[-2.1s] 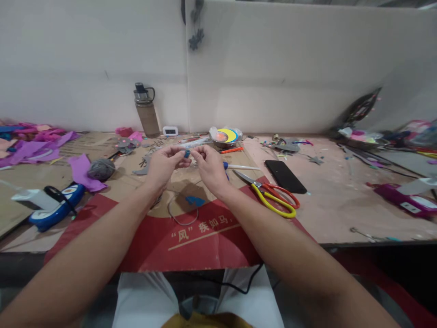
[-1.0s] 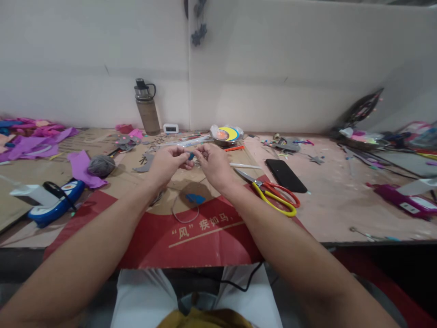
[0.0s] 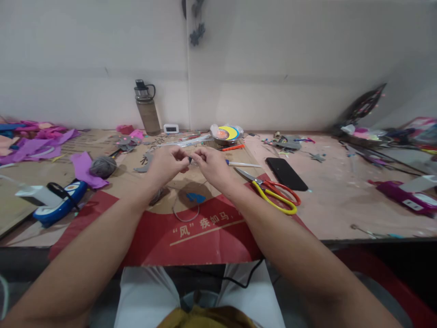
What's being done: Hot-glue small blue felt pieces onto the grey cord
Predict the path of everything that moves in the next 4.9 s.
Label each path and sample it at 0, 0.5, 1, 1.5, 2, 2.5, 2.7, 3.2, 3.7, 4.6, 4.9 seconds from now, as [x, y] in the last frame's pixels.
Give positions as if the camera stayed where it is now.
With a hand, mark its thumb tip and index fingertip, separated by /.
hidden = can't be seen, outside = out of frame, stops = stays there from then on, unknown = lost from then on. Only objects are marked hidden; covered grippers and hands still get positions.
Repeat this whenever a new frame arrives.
left hand: [188, 161]/[190, 162] [193, 161]/[192, 161] [192, 164]/[194, 165] [186, 156]/[185, 159] [188, 154]/[186, 157] [192, 156]/[189, 159] [193, 156]/[192, 157] [189, 155]/[186, 157] [191, 155]/[190, 158] [193, 157]/[189, 158] [193, 153]/[191, 156]

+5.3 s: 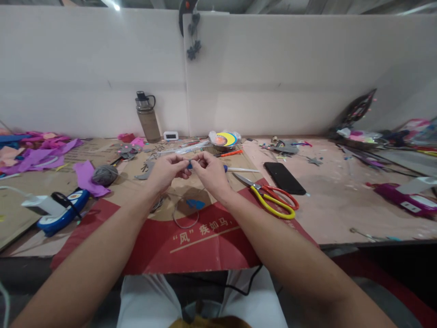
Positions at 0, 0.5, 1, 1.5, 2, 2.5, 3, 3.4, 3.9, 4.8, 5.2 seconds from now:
small blue felt piece: [190, 166] [190, 165] [187, 164] [182, 160] [179, 157] [174, 155] [177, 156] [176, 156] [177, 156] [179, 157] [187, 159]
grey cord: [174, 210] [175, 209] [175, 209] [184, 199] stops
blue hot glue gun: [225, 168] [225, 168] [225, 168] [214, 170] [217, 165] [207, 151] [202, 155] [202, 155] [202, 154] [219, 156] [224, 162]
left hand: [192, 161]/[189, 163] [193, 162]/[189, 164] [187, 161]/[184, 162] [180, 158]/[179, 159] [178, 156]/[174, 157] [172, 156]/[168, 157] [175, 157]/[171, 157] [173, 157]/[169, 157] [174, 157]/[169, 157] [176, 158]/[176, 157] [185, 161]/[181, 159]
right hand: [193, 161]/[194, 164] [193, 162]/[194, 166] [192, 163]/[192, 165] [218, 167]/[223, 169] [218, 172]/[219, 172] [202, 165]/[199, 154] [200, 168]/[196, 158] [200, 166]/[195, 151] [199, 167]/[196, 151] [216, 164]/[215, 167] [205, 158]/[206, 153]

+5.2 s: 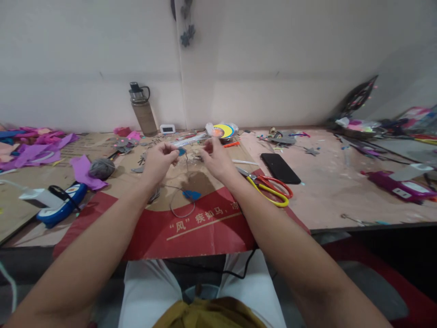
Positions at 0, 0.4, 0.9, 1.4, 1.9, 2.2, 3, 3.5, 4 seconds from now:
small blue felt piece: [182, 151] [187, 156] [186, 155] [185, 156] [187, 159] [190, 158] [190, 162] [189, 164] [190, 167]
grey cord: [180, 190] [173, 198] [173, 198] [172, 199] [173, 199] [172, 198] [174, 200] stops
left hand: [179, 153]/[176, 151] [186, 155]/[185, 153] [185, 153]/[183, 153] [185, 154]/[183, 156] [187, 156]/[185, 157] [187, 154]/[188, 158] [189, 162]/[189, 162] [188, 159]/[189, 166] [190, 164]/[191, 165]
right hand: [200, 150]/[201, 145] [190, 157]/[194, 151] [192, 156]/[193, 157] [192, 154]/[195, 159] [192, 154]/[190, 158] [195, 154]/[195, 158] [194, 159]/[194, 163] [193, 160]/[195, 164] [192, 163]/[194, 166]

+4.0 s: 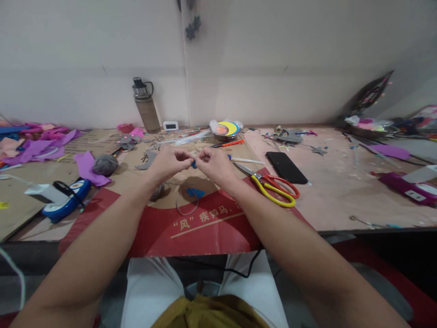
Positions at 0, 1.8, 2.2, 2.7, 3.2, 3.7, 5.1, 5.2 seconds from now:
small blue felt piece: [194, 164] [173, 142] [171, 141] [170, 141] [174, 143] stops
grey cord: [177, 200] [183, 187] stops
blue hot glue gun: [229, 158] [216, 155] [209, 131] [202, 138] [200, 140] stops
left hand: [194, 162]/[195, 163] [171, 140]/[170, 144] [169, 141]/[169, 144] [168, 139]/[168, 143] [171, 140]/[170, 144] stops
right hand: [196, 161]/[198, 164] [218, 162]/[218, 161] [204, 150]/[204, 142] [198, 154]/[198, 146] stops

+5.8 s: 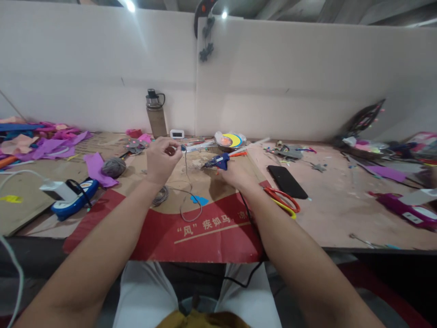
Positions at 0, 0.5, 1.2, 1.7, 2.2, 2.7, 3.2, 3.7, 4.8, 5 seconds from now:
small blue felt piece: [183, 148] [193, 155] [200, 161] [200, 163] [201, 165] [197, 164] [197, 162] [200, 164] [206, 162] [206, 161]
grey cord: [189, 192] [189, 192] [186, 200] [186, 201] [187, 201] [186, 201] [186, 201] [185, 199] stops
blue hot glue gun: [219, 161] [234, 169] [234, 169] [234, 169] [234, 169] [234, 169] [234, 169] [234, 169] hidden hidden
left hand: [178, 149]/[180, 150] [188, 156]/[191, 155] [199, 159]/[198, 160] [199, 160]/[200, 161] [201, 162]/[200, 163] [196, 161]/[195, 162] [196, 158]/[194, 160] [200, 161]/[198, 162] [181, 158]/[178, 163] [181, 157]/[177, 164]
right hand: [217, 169]/[224, 169] [194, 163]/[202, 153] [202, 155]/[203, 157] [203, 156]/[204, 158] [203, 157]/[204, 159] [201, 160]/[203, 162] [201, 160]/[205, 164] [203, 161]/[202, 163] [210, 160]/[209, 163] [210, 160]/[209, 163]

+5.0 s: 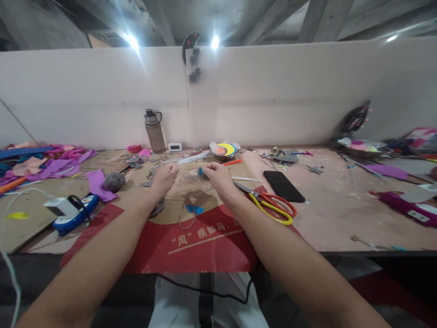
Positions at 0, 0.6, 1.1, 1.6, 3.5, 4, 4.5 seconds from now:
small blue felt piece: [200, 171] [203, 171] [196, 175] [194, 177] [172, 159] [174, 160] [176, 161]
grey cord: [183, 208] [183, 208] [181, 210] [181, 212] [174, 205] stops
blue hot glue gun: hidden hidden hidden hidden [217, 163] [201, 159] [199, 161]
left hand: [177, 169]/[173, 175] [184, 166]/[183, 174] [194, 171]/[194, 173] [191, 176]/[192, 177] [170, 159]/[170, 162] [173, 161]/[171, 163] [174, 160]/[172, 163]
right hand: [203, 170]/[203, 172] [204, 168]/[205, 172] [198, 173]/[200, 174] [194, 175]/[196, 175] [215, 171]/[214, 171] [197, 172]/[198, 166] [196, 173]/[196, 167]

